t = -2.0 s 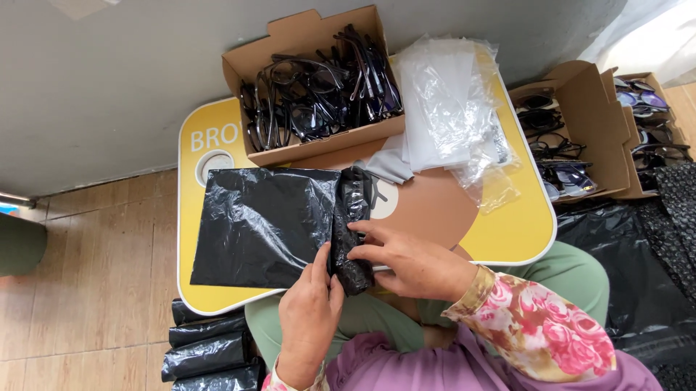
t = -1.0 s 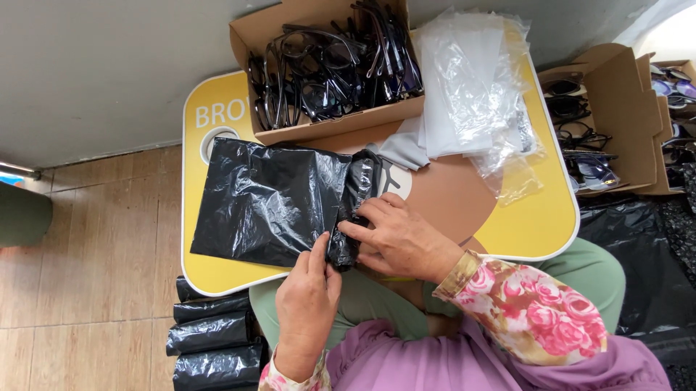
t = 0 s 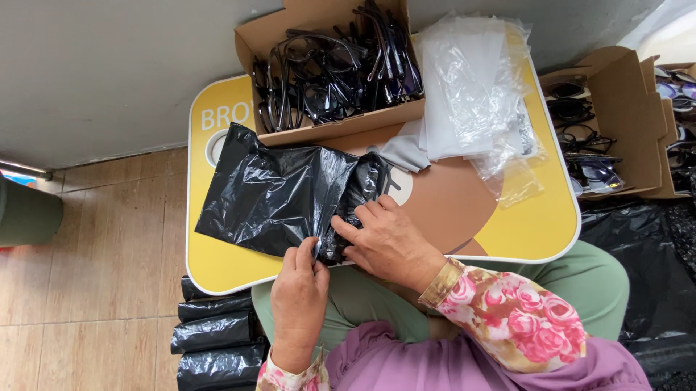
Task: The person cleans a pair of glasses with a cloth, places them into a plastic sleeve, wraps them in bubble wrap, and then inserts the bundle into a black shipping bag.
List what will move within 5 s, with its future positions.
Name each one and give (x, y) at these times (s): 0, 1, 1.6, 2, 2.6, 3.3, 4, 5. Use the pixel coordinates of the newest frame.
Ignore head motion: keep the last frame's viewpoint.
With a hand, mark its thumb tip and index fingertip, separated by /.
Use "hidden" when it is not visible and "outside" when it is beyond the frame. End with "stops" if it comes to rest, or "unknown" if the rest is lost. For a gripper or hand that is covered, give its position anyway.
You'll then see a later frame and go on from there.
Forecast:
black plastic shipping bag: (283, 198) (281, 202) (281, 208) (291, 217) (294, 221) (289, 221) (289, 223) (314, 224)
glasses bundle in black bubble wrap: (357, 211) (360, 207) (364, 202) (374, 205) (378, 212) hidden hidden hidden
left hand: (315, 263)/(314, 240) (321, 267)/(324, 250) (397, 267)/(373, 226) (400, 284)/(385, 254) (396, 289)/(395, 258) (389, 291)/(390, 268) (373, 305)/(391, 286) (310, 240)/(296, 207)
right hand: (348, 248)/(338, 221) (347, 257)/(332, 234) (376, 236)/(367, 217) (369, 268)/(347, 245) (349, 299)/(354, 256) (316, 263)/(317, 237) (327, 238)/(330, 225) (392, 201)/(392, 195)

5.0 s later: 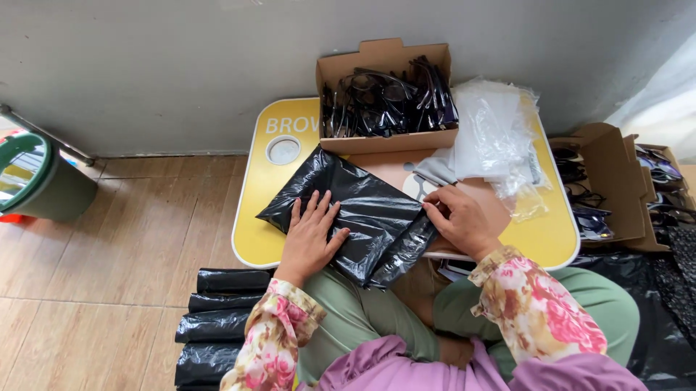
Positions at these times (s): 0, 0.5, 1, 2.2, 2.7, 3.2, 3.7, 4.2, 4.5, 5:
black plastic shipping bag: (355, 217) (351, 247) (384, 230) (381, 219) (379, 218) (377, 214) (381, 207) (386, 210) (383, 211) (386, 217)
left hand: (350, 231)/(340, 203) (353, 263)/(338, 233) (393, 251)/(395, 213) (354, 216)/(372, 203) (357, 228)/(376, 204) (358, 240)/(379, 200) (361, 218)/(372, 194) (357, 203)/(362, 191) (340, 222)/(337, 202) (349, 282)/(345, 225)
right hand: (425, 206)/(425, 201) (425, 203)/(427, 201) (406, 202)/(403, 198) (420, 196)/(425, 185) (387, 197)/(388, 187) (375, 198)/(384, 180) (386, 200)/(394, 178) (406, 209)/(408, 183) (411, 207)/(413, 185) (411, 215)/(414, 190)

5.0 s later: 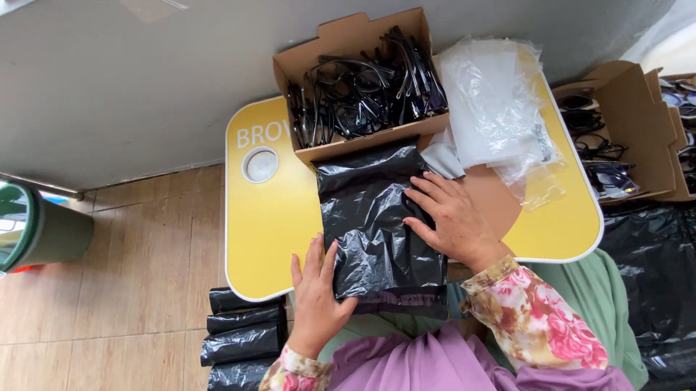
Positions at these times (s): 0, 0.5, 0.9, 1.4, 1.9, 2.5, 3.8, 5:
left hand: (353, 298)/(336, 243) (359, 305)/(344, 254) (373, 230)/(366, 199) (367, 229)/(359, 200) (344, 217)/(344, 196) (347, 217)/(350, 201) (334, 218)/(333, 208) (336, 219)/(322, 194)
right hand: (406, 219)/(406, 191) (433, 206)/(410, 192) (409, 215)/(407, 196) (390, 200)/(391, 187) (396, 197)/(398, 191) (405, 169)/(410, 139) (407, 180)/(404, 165) (399, 198)/(403, 165)

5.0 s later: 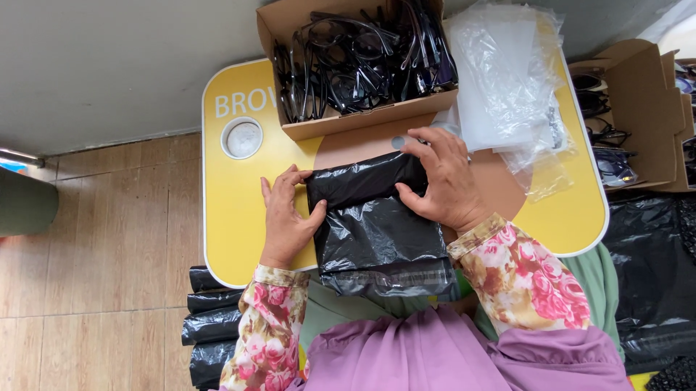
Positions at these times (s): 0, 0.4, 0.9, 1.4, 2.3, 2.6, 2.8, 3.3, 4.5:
black plastic shipping bag: (377, 219) (377, 216) (377, 211) (372, 211) (367, 212) (370, 216) (366, 215) (367, 218) (360, 226)
left hand: (326, 204)/(311, 175) (323, 202)/(308, 170) (320, 196)/(313, 174) (316, 198)/(302, 166) (310, 196)/(293, 165) (318, 200)/(302, 178) (315, 197)/(299, 183) (306, 209)/(301, 207) (308, 237)/(313, 219)
right hand: (397, 184)/(403, 148) (401, 182)/(404, 130) (418, 183)/(402, 127) (412, 183)/(410, 126) (406, 181)/(406, 132) (406, 178)/(408, 154) (407, 178)/(402, 159) (406, 197)/(398, 177) (402, 209)/(388, 199)

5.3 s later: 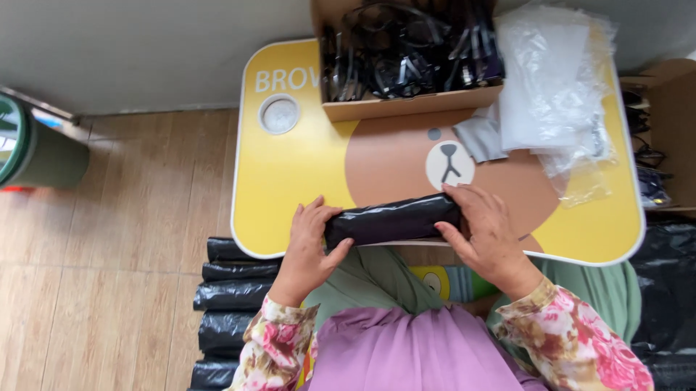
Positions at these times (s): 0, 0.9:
black plastic shipping bag: (391, 220) (228, 303)
left hand: (352, 241)/(341, 209) (197, 309)/(178, 288)
right hand: (438, 225)/(444, 188) (280, 306)/(273, 293)

